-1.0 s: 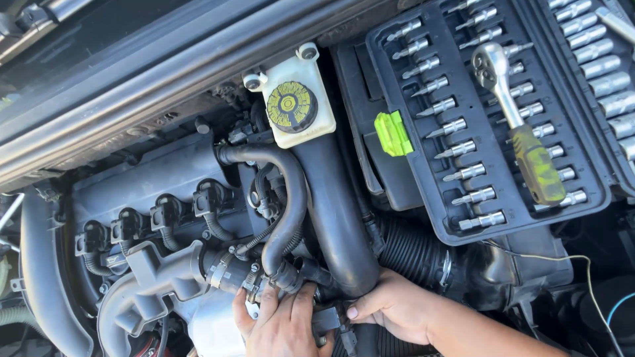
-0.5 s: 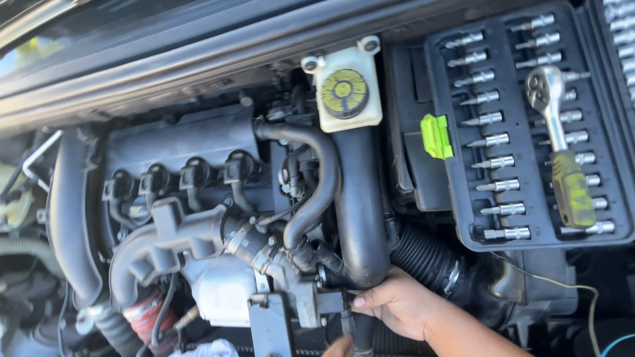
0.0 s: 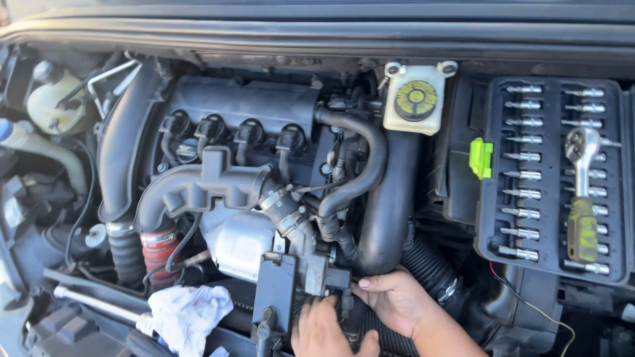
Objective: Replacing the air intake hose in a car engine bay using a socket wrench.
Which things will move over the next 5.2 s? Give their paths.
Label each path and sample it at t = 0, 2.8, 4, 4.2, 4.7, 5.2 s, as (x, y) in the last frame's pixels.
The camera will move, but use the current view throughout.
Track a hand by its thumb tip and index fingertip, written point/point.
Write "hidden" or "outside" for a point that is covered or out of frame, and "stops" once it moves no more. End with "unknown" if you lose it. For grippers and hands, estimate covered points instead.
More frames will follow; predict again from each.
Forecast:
smooth black curved air intake hose: (391, 200) hidden (348, 210) (349, 208) (374, 194) (355, 204)
left hand: (369, 337)/(329, 294) (273, 280)/(248, 251) (335, 304)/(303, 246) (337, 305)/(305, 244) (353, 305)/(334, 243) (313, 292)/(331, 254)

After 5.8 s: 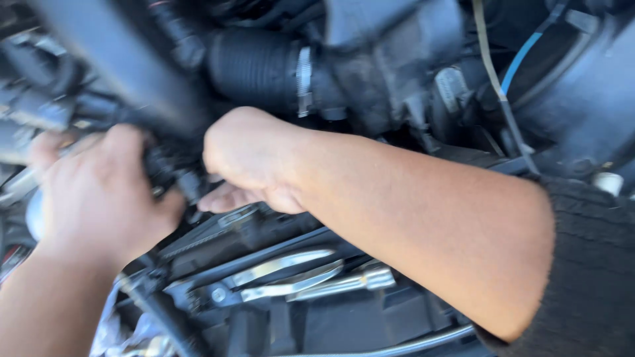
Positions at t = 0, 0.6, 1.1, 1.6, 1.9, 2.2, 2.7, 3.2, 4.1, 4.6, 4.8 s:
smooth black curved air intake hose: (104, 40) (67, 148) (46, 150) outside outside (31, 45) (54, 79) outside (29, 35) (45, 114) (45, 114)
left hand: (172, 185)/(141, 155) (162, 198)/(143, 169) (151, 178)/(142, 164) (132, 208)/(120, 178) (145, 205)/(133, 174) (149, 202)/(145, 181) (168, 261)/(121, 238) (254, 254)/(200, 216) unknown
right hand: (209, 163)/(199, 169) (217, 171)/(206, 174) (210, 167)/(196, 174) (212, 182)/(201, 185) (207, 187)/(198, 193) (227, 193)/(215, 187) (233, 169)/(222, 174) (204, 180)/(204, 152) (232, 162)/(237, 134) (345, 165)/(337, 138) (240, 203)/(187, 189)

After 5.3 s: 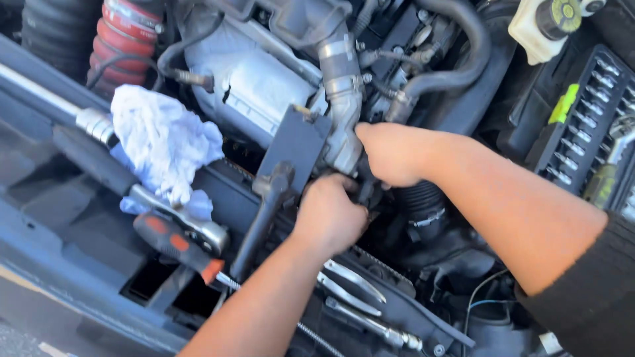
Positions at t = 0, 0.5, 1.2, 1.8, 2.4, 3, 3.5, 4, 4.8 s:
smooth black curved air intake hose: (468, 97) (468, 97) (468, 97) (468, 97) (468, 97) (468, 97) (494, 147) (476, 138) (485, 139)
left hand: (368, 207)/(356, 193) (367, 215)/(346, 187) (387, 220)/(353, 192) (379, 218)/(355, 193) (374, 215)/(353, 200) (367, 214)/(358, 200) (377, 234)/(370, 218) (366, 225)/(352, 207) (407, 232)/(417, 174)
right hand: (379, 175)/(372, 149) (376, 158)/(366, 143) (381, 155)/(371, 138) (389, 159)/(377, 140) (385, 158)/(378, 145) (395, 210)/(400, 198) (390, 211)/(388, 193) (391, 194)/(385, 177) (403, 200)/(394, 176)

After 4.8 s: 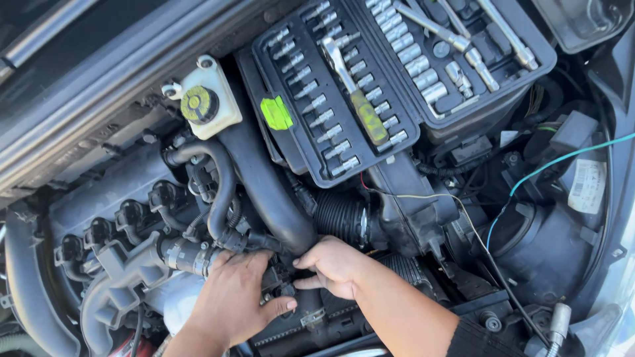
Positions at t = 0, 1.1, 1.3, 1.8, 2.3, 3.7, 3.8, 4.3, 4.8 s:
smooth black curved air intake hose: (264, 190) (266, 191) (265, 193) (267, 190) (269, 196) (273, 206) (269, 208) (271, 209) (274, 205)
left hand: (293, 306)/(271, 252) (308, 293)/(268, 269) (309, 296)/(269, 269) (309, 289)/(272, 267) (295, 276)/(274, 272) (296, 283)/(278, 274) stops
right hand: (295, 263)/(282, 248) (297, 267)/(283, 248) (299, 270)/(289, 246) (303, 269)/(291, 252) (304, 263)/(299, 258) (302, 279)/(289, 264) (298, 282)/(285, 264) (301, 278)/(307, 264) (320, 266)/(326, 260)

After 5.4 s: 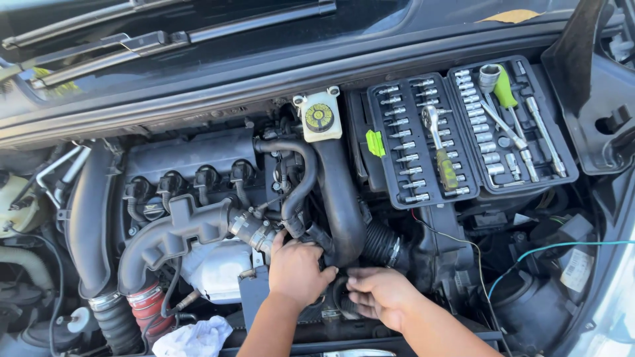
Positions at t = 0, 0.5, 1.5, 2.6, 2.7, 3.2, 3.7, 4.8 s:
smooth black curved air intake hose: (340, 200) (340, 200) (340, 200) (331, 198) (331, 200) (327, 203) (330, 198) (341, 193)
right hand: (354, 279)/(349, 271) (343, 289)/(338, 279) (343, 279)/(340, 274) (331, 272)/(334, 259) (337, 269)/(334, 254) (338, 265)/(330, 256) (341, 266)/(336, 253) (327, 272)/(336, 256)

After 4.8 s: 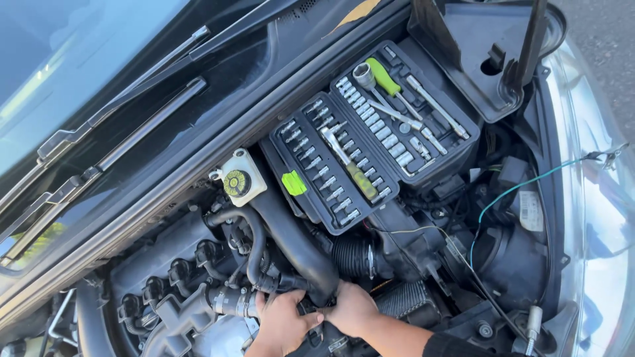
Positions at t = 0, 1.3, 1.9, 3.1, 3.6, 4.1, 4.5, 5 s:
smooth black curved air intake hose: (292, 243) (292, 245) (290, 246) (290, 240) (288, 237) (287, 235) (287, 232) (282, 232)
left hand: (321, 320)/(307, 305) (322, 319)/(305, 308) (317, 308)/(303, 304) (308, 328)/(282, 295) (309, 319)/(284, 291) (308, 317)/(284, 288) (315, 319)/(288, 285) (315, 313)/(285, 289)
right hand: (318, 316)/(325, 293) (323, 315)/(334, 290) (319, 314)/(325, 296) (311, 303)/(313, 303) (320, 299)/(316, 296) (313, 298)/(312, 296) (310, 298)/(309, 293) (316, 294)/(311, 281)

